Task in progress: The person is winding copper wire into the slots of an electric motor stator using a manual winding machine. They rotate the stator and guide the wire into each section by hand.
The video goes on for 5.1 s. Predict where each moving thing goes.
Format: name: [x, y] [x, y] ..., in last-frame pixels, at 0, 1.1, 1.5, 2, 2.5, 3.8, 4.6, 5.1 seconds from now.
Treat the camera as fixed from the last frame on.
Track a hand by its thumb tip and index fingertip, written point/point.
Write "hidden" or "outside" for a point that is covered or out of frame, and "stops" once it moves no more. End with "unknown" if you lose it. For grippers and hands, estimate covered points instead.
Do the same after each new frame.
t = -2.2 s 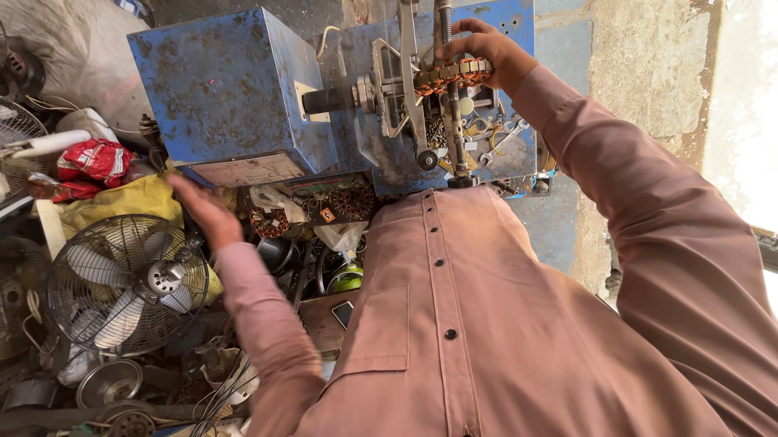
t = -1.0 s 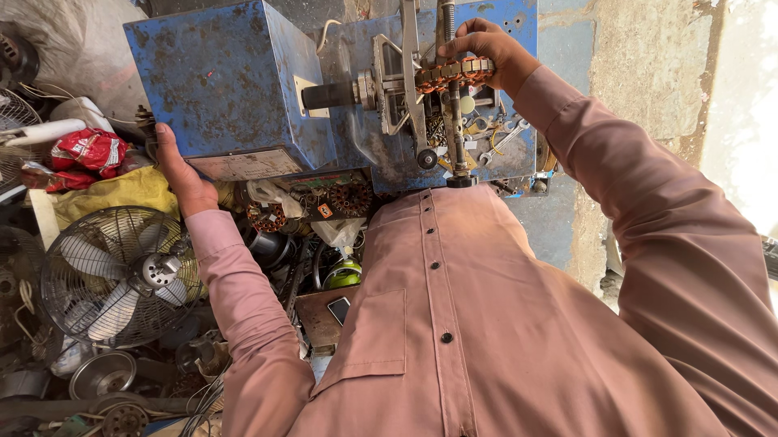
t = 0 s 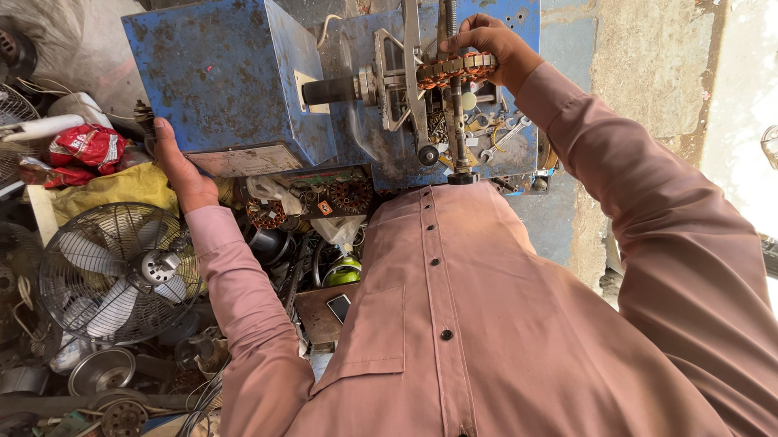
right hand: [447, 45]/[465, 33] [450, 47]/[454, 13] [452, 46]/[455, 14] [451, 46]/[456, 14] [451, 47]/[454, 14] [451, 45]/[460, 20] [450, 42]/[469, 24] [450, 42]/[471, 27]

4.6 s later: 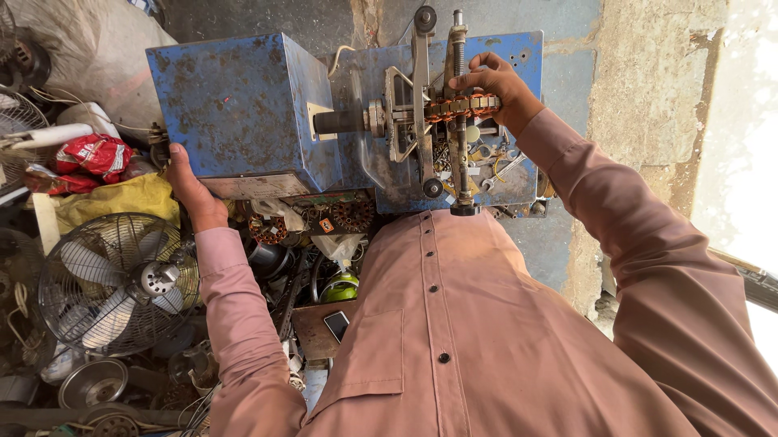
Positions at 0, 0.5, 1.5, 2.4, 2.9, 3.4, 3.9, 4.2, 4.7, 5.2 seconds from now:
copper-wound motor stator: [462, 107] [463, 108] [463, 108] [472, 109] [479, 107] [475, 107] [468, 106] [481, 103] [490, 102] [488, 106]
left hand: [173, 149]/[183, 137] [175, 149]/[186, 138] [175, 150]/[186, 137] [216, 146]/[215, 143] [449, 88]/[446, 91] [473, 76]/[453, 71] [467, 158]/[474, 145] [459, 152]/[463, 147] [486, 102]/[489, 105] [508, 88]/[503, 84]
right hand: [456, 81]/[474, 64] [455, 80]/[476, 67] [455, 82]/[477, 69] [479, 127]/[515, 89] [522, 95]/[513, 88] [500, 77]/[482, 94] [488, 84]/[487, 85] [475, 140]/[472, 121] [483, 130]/[482, 127] [484, 125]/[483, 125]

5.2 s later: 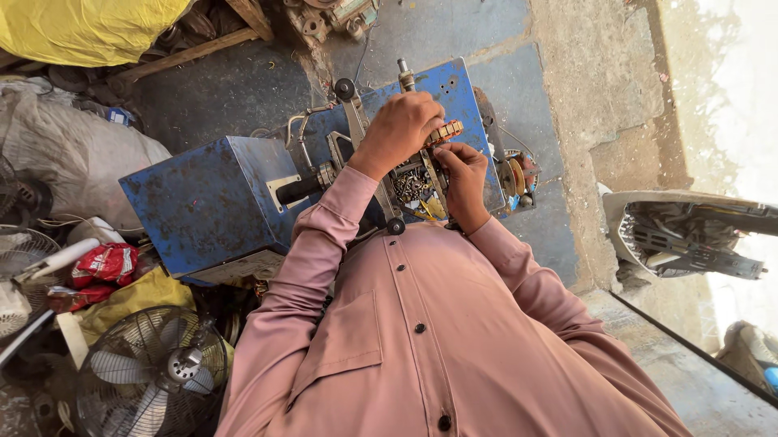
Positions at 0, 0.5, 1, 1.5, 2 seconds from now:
left hand: [443, 120]/[438, 117] [433, 122]/[419, 115] [429, 112]/[414, 109] [429, 111]/[414, 108] [433, 103]/[417, 102]

